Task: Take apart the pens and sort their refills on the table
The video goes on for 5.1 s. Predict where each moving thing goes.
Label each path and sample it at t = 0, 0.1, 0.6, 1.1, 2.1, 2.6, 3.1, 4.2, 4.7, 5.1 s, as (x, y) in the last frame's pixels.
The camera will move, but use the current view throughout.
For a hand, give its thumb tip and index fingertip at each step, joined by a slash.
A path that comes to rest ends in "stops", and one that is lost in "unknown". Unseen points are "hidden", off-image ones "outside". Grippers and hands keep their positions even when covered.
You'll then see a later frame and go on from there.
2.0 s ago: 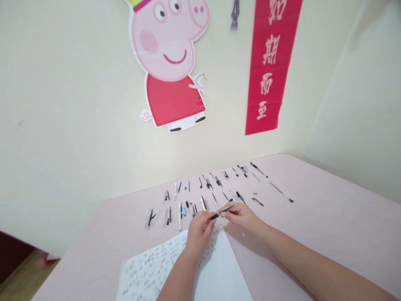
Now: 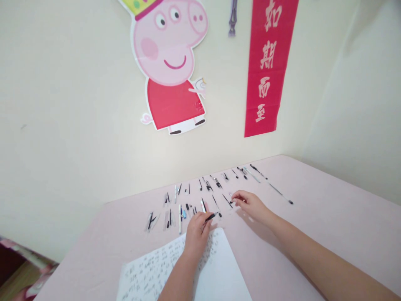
clear pen with black grip: (209, 217) (209, 217) (211, 218) (213, 219) (214, 221) stops
right hand: (234, 200)/(232, 201) (231, 203)/(230, 204) (224, 211)/(225, 210) (223, 217)/(221, 217) (223, 219)/(223, 222) (222, 219)/(223, 221) (221, 219)/(225, 226) stops

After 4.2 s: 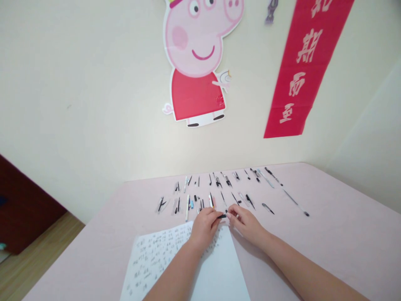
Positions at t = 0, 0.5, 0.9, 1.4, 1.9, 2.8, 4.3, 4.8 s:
clear pen with black grip: (221, 217) (222, 216) (222, 217) (224, 217) (226, 220) (246, 207) (227, 234) (230, 235)
open lined notebook: (185, 263) (185, 263) (185, 263) (185, 263) (185, 263) (190, 268) (188, 276) (187, 271)
left hand: (219, 219)/(224, 216) (219, 219)/(224, 215) (220, 218)/(224, 215) (220, 217)/(223, 213) (224, 220)/(227, 216) (200, 241)/(215, 241) (197, 251)/(202, 264) (195, 250)/(210, 255)
right hand: (229, 215)/(230, 219) (229, 216)/(231, 221) (228, 217)/(230, 221) (227, 219)/(224, 218) (227, 220)/(227, 221) (230, 217)/(231, 216) (216, 247)/(213, 247) (223, 251)/(218, 251)

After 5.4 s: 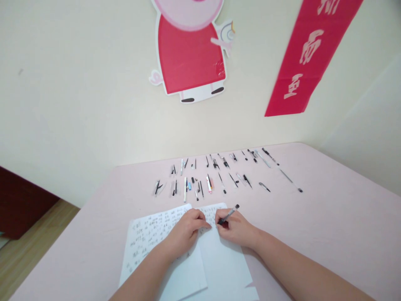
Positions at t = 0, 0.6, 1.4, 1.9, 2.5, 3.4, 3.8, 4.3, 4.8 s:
clear pen with black grip: (228, 215) (229, 214) (230, 212) (230, 211) (260, 188) (249, 192) (228, 226) (225, 229) (237, 211)
clear pen cap with black clip: (264, 186) (264, 186) (264, 186) (264, 186) (256, 184) (243, 180) (212, 214) (207, 218) (199, 212)
left hand: (199, 226)/(214, 229) (199, 227)/(214, 229) (198, 227)/(213, 229) (198, 226)/(213, 229) (197, 226)/(213, 229) (196, 225)/(211, 225) (205, 220)/(211, 213) (207, 223)/(208, 221) (200, 214)/(205, 212)
right hand: (222, 227)/(218, 229) (222, 227)/(218, 229) (223, 225)/(219, 227) (221, 222)/(218, 223) (257, 181)/(254, 176) (246, 185)/(244, 179) (217, 215)/(215, 208) (212, 221)/(211, 212) (218, 208)/(218, 206)

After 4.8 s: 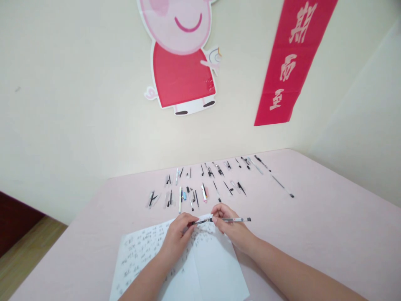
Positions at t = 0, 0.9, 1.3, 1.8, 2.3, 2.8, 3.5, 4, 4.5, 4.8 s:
clear pen with black grip: (231, 220) (212, 217) (209, 217) (210, 218) (209, 215) (207, 217) (265, 178) (273, 182) (274, 181) (269, 176)
clear pen cap with black clip: (194, 223) (193, 224) (192, 223) (194, 223) (194, 219) (196, 216) (258, 173) (266, 177) stops
left hand: (195, 225)/(199, 222) (195, 226)/(199, 223) (194, 225)/(198, 222) (194, 225)/(199, 222) (194, 221)/(198, 219) (192, 217)/(192, 213) (196, 222)/(199, 218) (196, 223)/(199, 220) stops
right hand: (212, 218)/(212, 216) (229, 199)/(222, 204) (224, 202)/(221, 209) (223, 201)/(222, 213) (221, 199)/(220, 210) (217, 221)/(214, 221) (267, 187)/(267, 190) (276, 191)/(276, 190) (277, 188)/(277, 189) (265, 181)/(265, 180)

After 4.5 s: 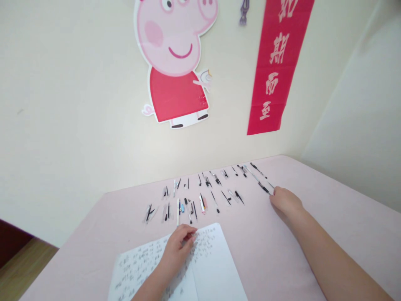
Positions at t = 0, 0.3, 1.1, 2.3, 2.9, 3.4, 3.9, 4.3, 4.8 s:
clear pen with black grip: (266, 191) (260, 186) hidden (270, 196) stops
clear pen barrel with black grip: (242, 171) (242, 171) hidden (246, 186) (248, 187) (246, 186) (222, 215) (215, 219) (207, 216)
left hand: (194, 237)/(198, 234) (194, 238)/(198, 235) (193, 238)/(197, 235) (193, 238)/(198, 236) (219, 230)/(224, 226) (214, 222)/(220, 220) (214, 215)/(217, 215) (216, 218)/(218, 214) (211, 213)/(210, 215)
right hand: (273, 196)/(274, 196) (262, 188)/(261, 188) (241, 170)/(238, 166) (251, 194)/(245, 190) (249, 191)/(251, 191) (248, 190)/(249, 194) (216, 203)/(218, 211) (209, 211)/(209, 215) (241, 192)/(241, 193)

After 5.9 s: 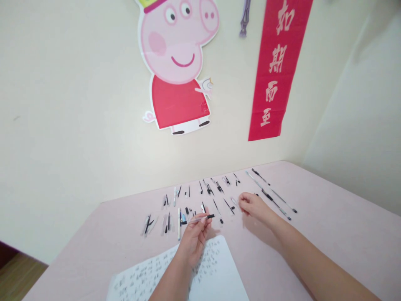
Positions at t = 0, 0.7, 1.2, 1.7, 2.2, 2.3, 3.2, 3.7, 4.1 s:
thin pen refill: (240, 200) (236, 201) (236, 203) (231, 209) (227, 210) (227, 210) (218, 214) (212, 214) (213, 214)
right hand: (240, 204)/(241, 207) (225, 205)/(226, 208) (223, 206)/(225, 209) (221, 210)/(221, 213) (217, 217)/(214, 214) (218, 216)/(216, 208) (216, 220)/(217, 217) (244, 199)/(240, 198) (257, 198)/(253, 195)

